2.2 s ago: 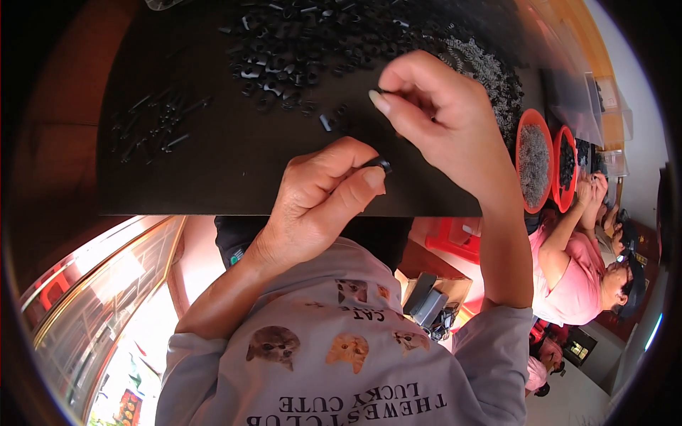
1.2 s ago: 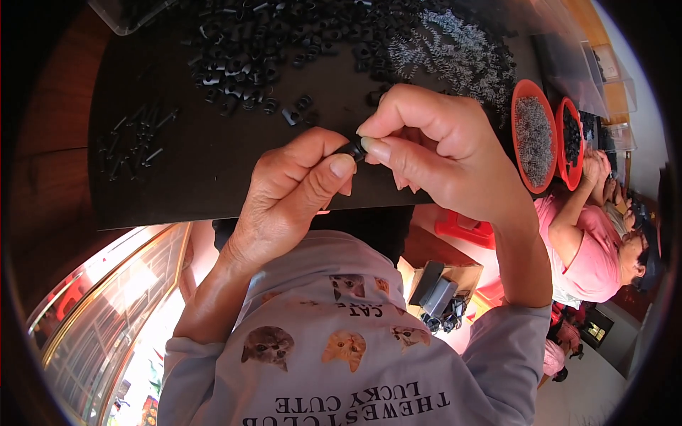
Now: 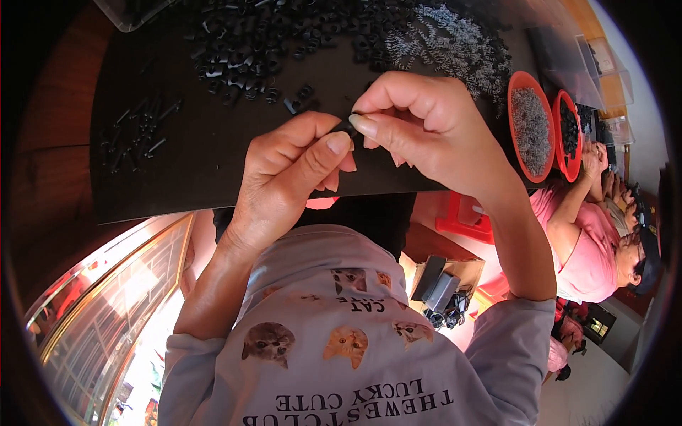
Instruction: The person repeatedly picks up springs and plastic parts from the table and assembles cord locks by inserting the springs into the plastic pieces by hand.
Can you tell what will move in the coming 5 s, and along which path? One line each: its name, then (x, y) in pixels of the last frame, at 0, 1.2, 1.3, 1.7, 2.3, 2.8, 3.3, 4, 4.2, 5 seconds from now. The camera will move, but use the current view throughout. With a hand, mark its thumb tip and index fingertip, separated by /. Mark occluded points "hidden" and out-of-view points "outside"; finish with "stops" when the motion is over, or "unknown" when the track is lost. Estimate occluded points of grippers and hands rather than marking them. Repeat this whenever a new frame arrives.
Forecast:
black cord lock housing: (343, 129) hidden hidden (352, 135) outside hidden hidden hidden hidden hidden
black cord lock plunger: (352, 121) hidden hidden (354, 123) outside hidden hidden hidden hidden hidden
black cord lock housing: hidden hidden hidden hidden hidden hidden (332, 51) (336, 126) (333, 133) (344, 141)
left hand: (341, 134)/(353, 142) (353, 134)/(362, 151) (350, 137)/(357, 152) (340, 136)/(354, 149) (330, 140)/(347, 125) (345, 147)/(353, 136) (351, 151)/(358, 141) (329, 123)/(350, 124) (323, 126)/(345, 135) (339, 141)/(348, 147)
right hand: (363, 120)/(369, 124) (357, 150)/(384, 136) (355, 149)/(378, 139) (357, 141)/(378, 134) outside (413, 2)/outside (347, 58)/(340, 45) (349, 140)/(341, 121) (347, 156)/(342, 125) (397, 120)/(395, 105)

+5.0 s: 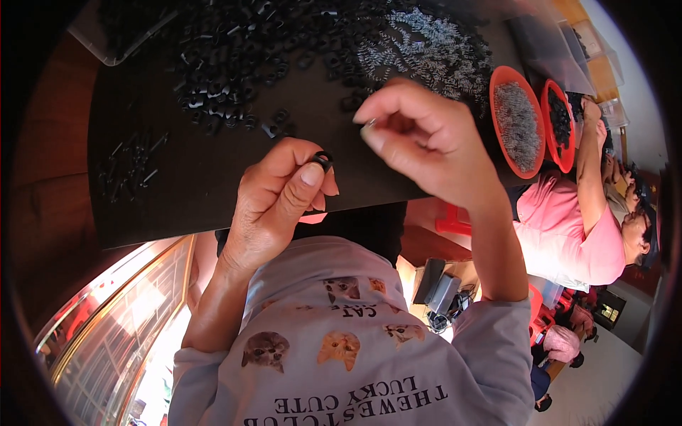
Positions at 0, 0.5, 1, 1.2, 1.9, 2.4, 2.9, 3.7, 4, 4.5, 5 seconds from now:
black cord lock housing: (321, 161) (312, 161) (328, 164) (330, 164) (335, 164) (325, 157) (324, 164) (331, 166) (327, 159) (329, 152) (340, 165)
small metal spring: (370, 124) (314, 153) (335, 162) (334, 161) (331, 157) (330, 154) (329, 160) hidden hidden hidden hidden
left hand: (315, 161)/(326, 165) (313, 165)/(325, 168) (323, 169)/(331, 179) (323, 169)/(329, 177) (330, 171)/(332, 178) (316, 160)/(330, 168) (320, 166)/(327, 176) (329, 168)/(327, 180) (328, 165)/(331, 175) (318, 153)/(328, 172) (328, 164)/(336, 176)
right hand: (371, 134)/(368, 120) (335, 170)/(319, 147) (334, 84)/(318, 75) (304, 75)/(291, 63) (313, 74)/(320, 68) (330, 104)/(335, 99) (343, 151)/(345, 154) (349, 159)/(347, 161) (341, 159)/(341, 159) (337, 185)/(339, 140) (347, 179)/(355, 147)

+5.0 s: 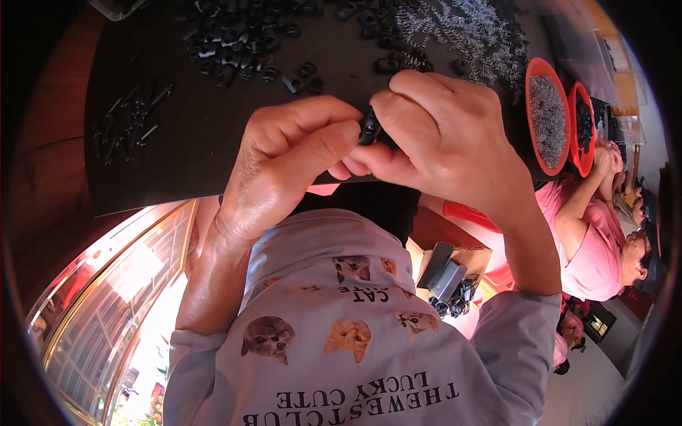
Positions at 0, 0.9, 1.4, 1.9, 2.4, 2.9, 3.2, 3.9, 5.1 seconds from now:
black cord lock housing: (459, 67) (459, 67) (458, 68) (420, 95) (338, 115) (348, 119) (350, 124) (358, 132) (348, 118)
small metal spring: hidden hidden hidden hidden hidden hidden (409, 73) (369, 127) (358, 117)
left hand: (357, 127)/(364, 142) (334, 121)/(348, 118) (338, 124)/(353, 121) (356, 123)/(361, 98) (341, 120)/(347, 113) (351, 128)/(346, 126) (356, 137)/(347, 129) (361, 145)/(352, 139) (346, 126)/(354, 127)

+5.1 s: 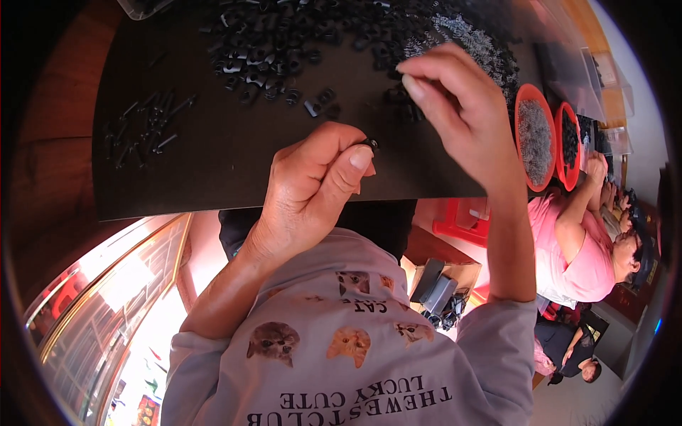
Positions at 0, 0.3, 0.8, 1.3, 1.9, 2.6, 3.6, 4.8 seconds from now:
black cord lock housing: (368, 145) (373, 147) (369, 145) (364, 142) (360, 137) (361, 138) (363, 120) hidden
black cord lock plunger: hidden (372, 63) (360, 61) (367, 79) (379, 117) (367, 130) (372, 114) hidden
right hand: (411, 85)/(407, 72) (396, 70)/(385, 60) (379, 69)/(376, 62) (368, 64)/(361, 57) (395, 113)/(383, 105) (385, 136)/(381, 133) (370, 137)/(377, 108) unknown

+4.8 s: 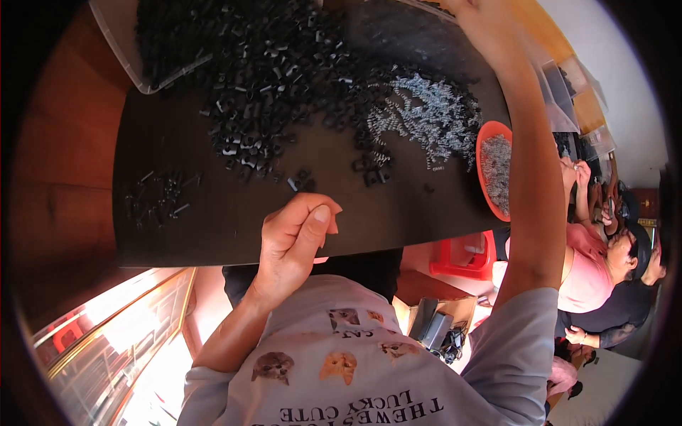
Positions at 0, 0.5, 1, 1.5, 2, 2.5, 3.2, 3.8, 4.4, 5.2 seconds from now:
black cord lock housing: hidden hidden (333, 141) (336, 173) (339, 206) (343, 211) stops
left hand: (324, 207)/(335, 210) (332, 208)/(342, 211) (325, 204)/(335, 198) (340, 212)/(353, 196) (340, 210)/(341, 226) (343, 214)/(342, 231) (347, 217)/(343, 228) (348, 219)/(345, 225) (345, 215)/(344, 224) (340, 217)/(345, 220)
right hand: outside (345, 107)/(340, 102) (335, 152)/(336, 136) (347, 217)/(340, 208) (432, 141)/(432, 135) (424, 141)/(421, 134) (412, 148)/(391, 129) (416, 128)/(401, 113) (403, 129)/(402, 123) (357, 202)/(356, 204)

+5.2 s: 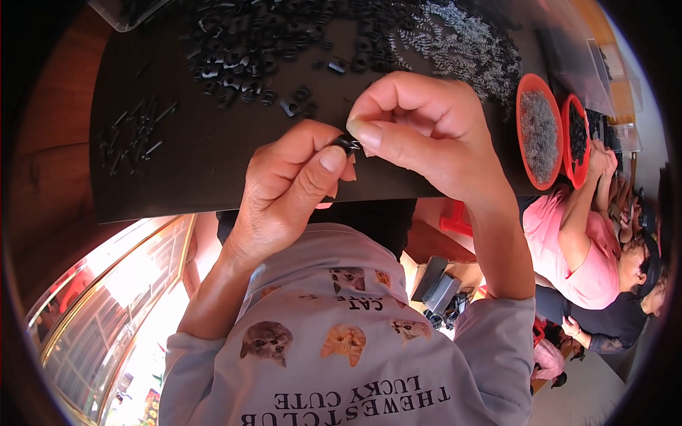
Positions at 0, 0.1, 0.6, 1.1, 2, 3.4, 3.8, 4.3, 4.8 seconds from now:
small metal spring: (355, 144) (355, 144) (344, 134) (350, 137) (348, 140) hidden hidden hidden hidden
black cord lock plunger: hidden hidden hidden hidden (369, 111) (355, 140) (351, 140) (345, 133) (354, 123)
right hand: (361, 130)/(361, 133) (364, 130)/(361, 130) (357, 142)/(352, 121) (366, 90)/(359, 79) (373, 115)/(367, 100) (369, 136)/(357, 134) (365, 141)/(367, 139) (359, 132)/(352, 134) (355, 164)/(357, 107)

